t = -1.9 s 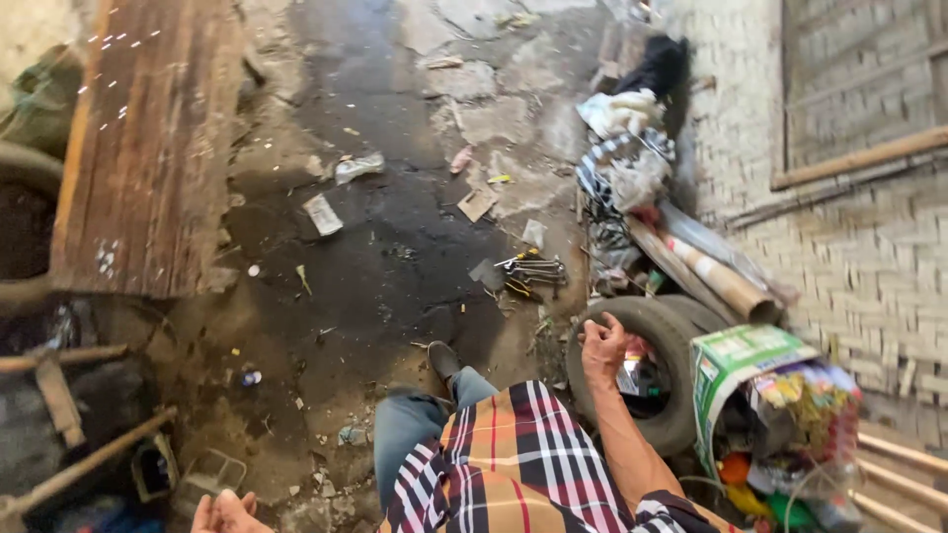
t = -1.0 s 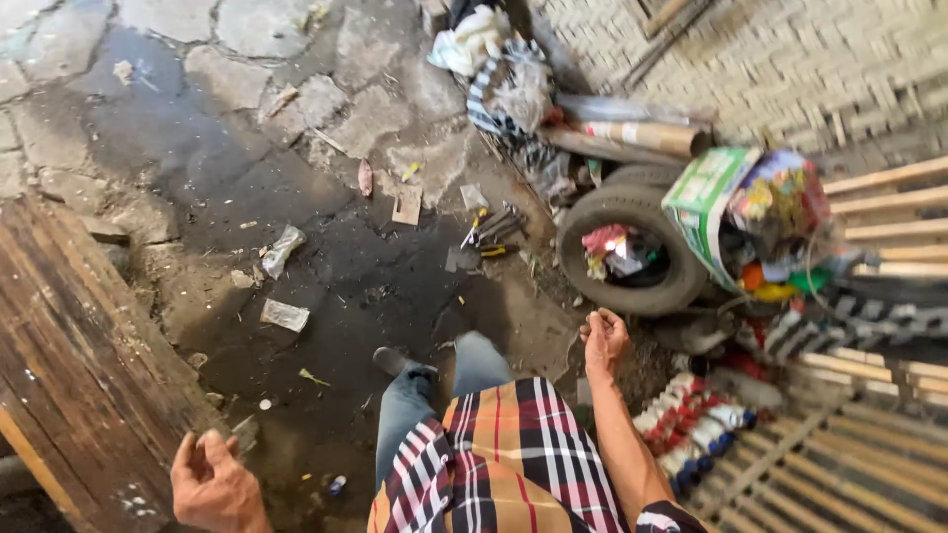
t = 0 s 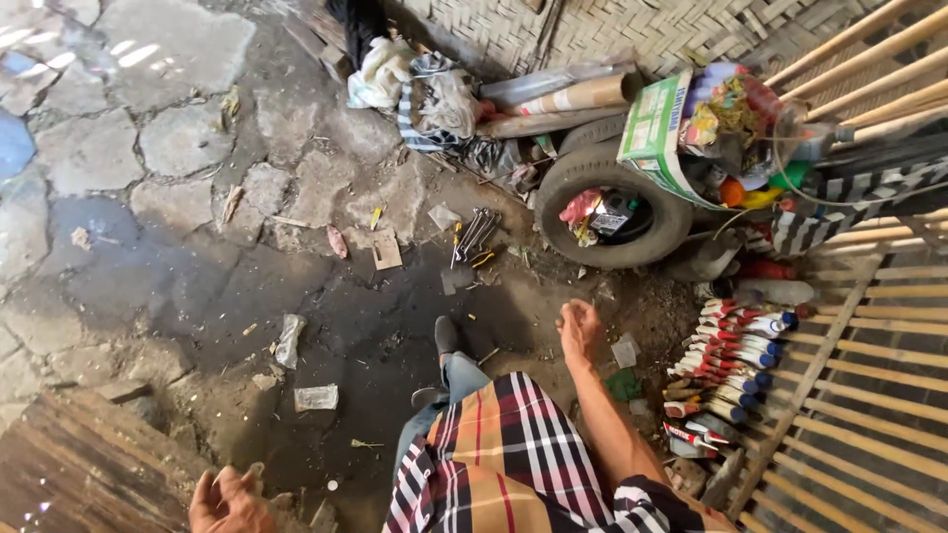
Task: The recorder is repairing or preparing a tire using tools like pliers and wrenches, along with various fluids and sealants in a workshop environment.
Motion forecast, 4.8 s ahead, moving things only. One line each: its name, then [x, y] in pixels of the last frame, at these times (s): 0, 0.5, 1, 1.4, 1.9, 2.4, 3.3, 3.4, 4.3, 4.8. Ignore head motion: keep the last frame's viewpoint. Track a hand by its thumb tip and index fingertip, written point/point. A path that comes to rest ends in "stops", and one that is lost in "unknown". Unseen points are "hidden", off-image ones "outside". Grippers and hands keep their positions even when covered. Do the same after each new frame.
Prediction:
yellow and black pliers: [483, 258] [483, 258] [483, 258] [483, 258] [483, 258] [483, 258] [483, 249] [473, 242] [335, 292] [250, 448]
left hand: [224, 470]/[207, 472] [229, 362]/[211, 362] [282, 264]/[271, 253] [351, 246]/[342, 238] [424, 252]/[417, 247] [462, 250]/[459, 253] [465, 254]/[460, 251] [463, 252]/[457, 247] [355, 306]/[351, 301] [274, 448]/[275, 443]
right hand: [566, 304]/[571, 300] [542, 272]/[547, 269] [525, 277]/[530, 276] [511, 254]/[514, 255] [498, 252]/[501, 254] [490, 253]/[493, 258] [475, 244]/[478, 255] [467, 242]/[471, 251] [338, 303]/[340, 282] [257, 443]/[250, 438]

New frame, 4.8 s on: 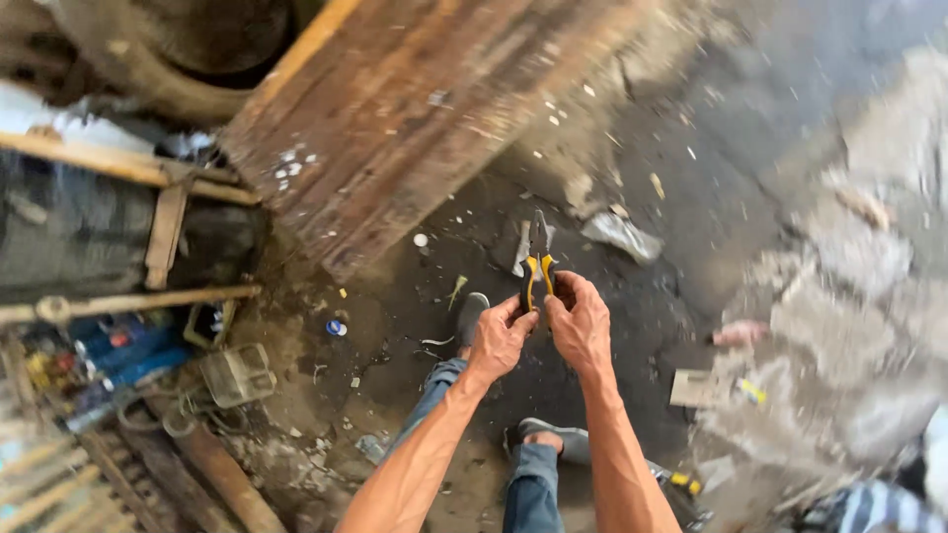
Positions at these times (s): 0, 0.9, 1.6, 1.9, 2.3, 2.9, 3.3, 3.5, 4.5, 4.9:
yellow and black pliers: [539, 265] [349, 171] [312, 164] [314, 171] [314, 171] [314, 171] [314, 171] [314, 171] hidden hidden
left hand: [533, 317]/[537, 310] [363, 208]/[363, 213] [321, 191]/[322, 196] [330, 197]/[313, 194] [391, 215]/[363, 204] [499, 277]/[482, 254] [571, 349]/[565, 321] [611, 397]/[611, 369] outside/[715, 528] outside
right hand: [550, 297]/[558, 276] [366, 180]/[363, 166] [353, 189]/[345, 157] [411, 191]/[410, 165] [515, 229]/[522, 211] [583, 301]/[592, 290] [636, 374]/[641, 368] [674, 426]/[672, 420] outside outside

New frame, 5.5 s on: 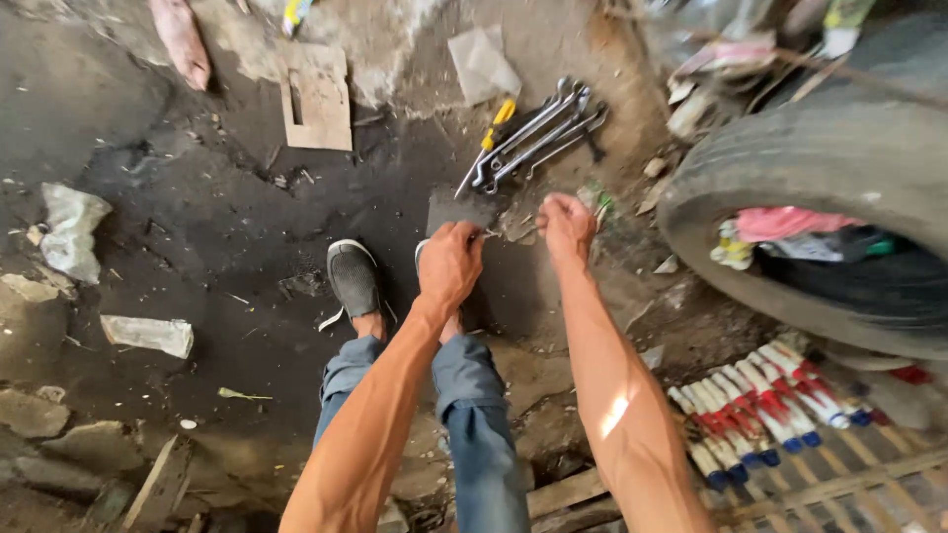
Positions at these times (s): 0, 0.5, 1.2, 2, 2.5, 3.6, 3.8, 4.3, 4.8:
silver ring wrench: [539, 144] [541, 148] [536, 156] [668, 470] hidden hidden hidden hidden hidden
left hand: [479, 238]/[475, 233] [494, 211]/[488, 192] [492, 223]/[482, 200] outside unknown
right hand: [549, 200]/[547, 198] [526, 153]/[525, 159] [522, 165]/[523, 170] [609, 435]/[604, 432] outside unknown

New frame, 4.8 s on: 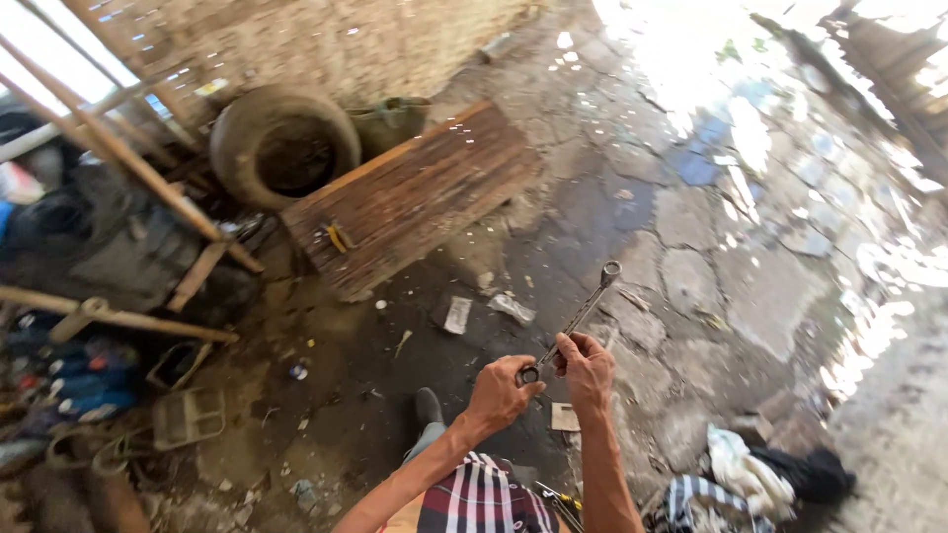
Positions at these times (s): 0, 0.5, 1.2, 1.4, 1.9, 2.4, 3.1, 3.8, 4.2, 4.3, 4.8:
silver ring wrench: [572, 323] [466, 263] [383, 219] [385, 207] [385, 206] [357, 199] [351, 215] [350, 224] [347, 222] [356, 234] [356, 234]
left hand: [544, 386]/[533, 363] [450, 315]/[442, 303] [399, 266]/[392, 262] [401, 250]/[395, 247] [399, 232]/[394, 232] [344, 234]/[343, 237] [345, 237]/[341, 237] [350, 247]/[343, 246] [345, 249]/[339, 248] [343, 249]/[336, 248] [316, 250]/[308, 250]
right hand: [562, 336]/[561, 339] [457, 282]/[463, 286] [386, 243]/[395, 241] [388, 229]/[395, 228] [388, 220]/[395, 218] [357, 214]/[365, 214] [351, 226]/[359, 228] [350, 235]/[355, 235] [349, 234]/[354, 232] [351, 232]/[356, 232] [355, 211]/[358, 209]

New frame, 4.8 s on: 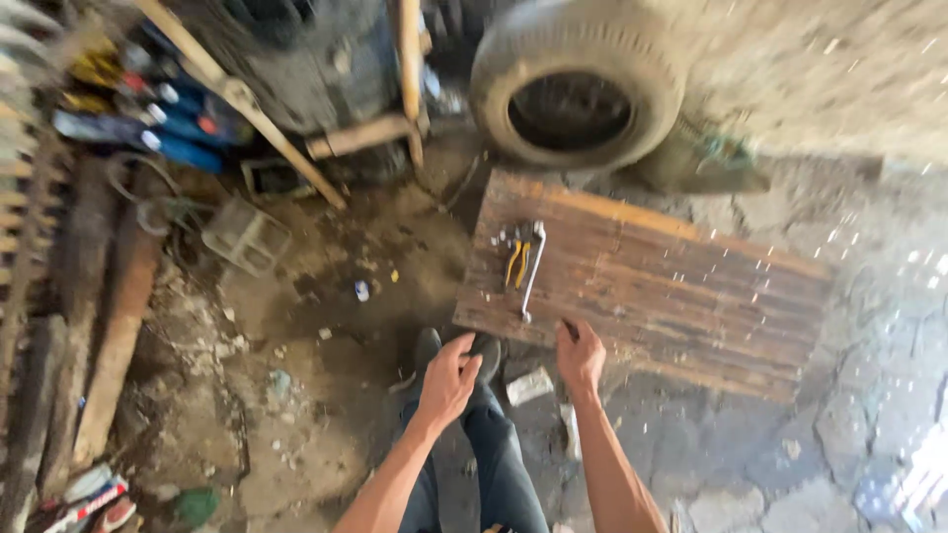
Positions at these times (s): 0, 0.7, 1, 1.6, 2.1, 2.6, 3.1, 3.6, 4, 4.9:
left hand: [478, 357]/[470, 335] [368, 453]/[354, 414] [268, 472]/[257, 425] [45, 450]/[67, 396] outside outside/[4, 55] outside outside outside outside
right hand: [561, 325]/[565, 318] [609, 377]/[611, 365] [587, 350]/[590, 339] [414, 275]/[436, 256] [246, 95]/[285, 95] outside outside outside outside outside

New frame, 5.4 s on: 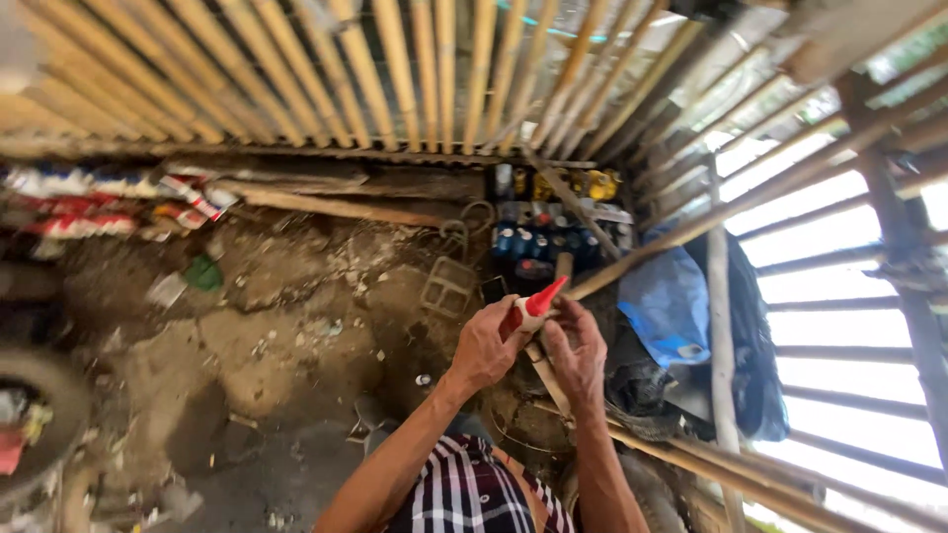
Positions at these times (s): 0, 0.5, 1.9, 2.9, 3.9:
small white bottle with red nozzle: [529, 312] [409, 325] [64, 356] outside outside
left hand: [528, 331]/[514, 296] [412, 349]/[398, 306] [105, 374]/[48, 343] outside outside
right hand: [550, 325]/[561, 299] [410, 320]/[418, 308] [22, 351]/[36, 333] outside outside

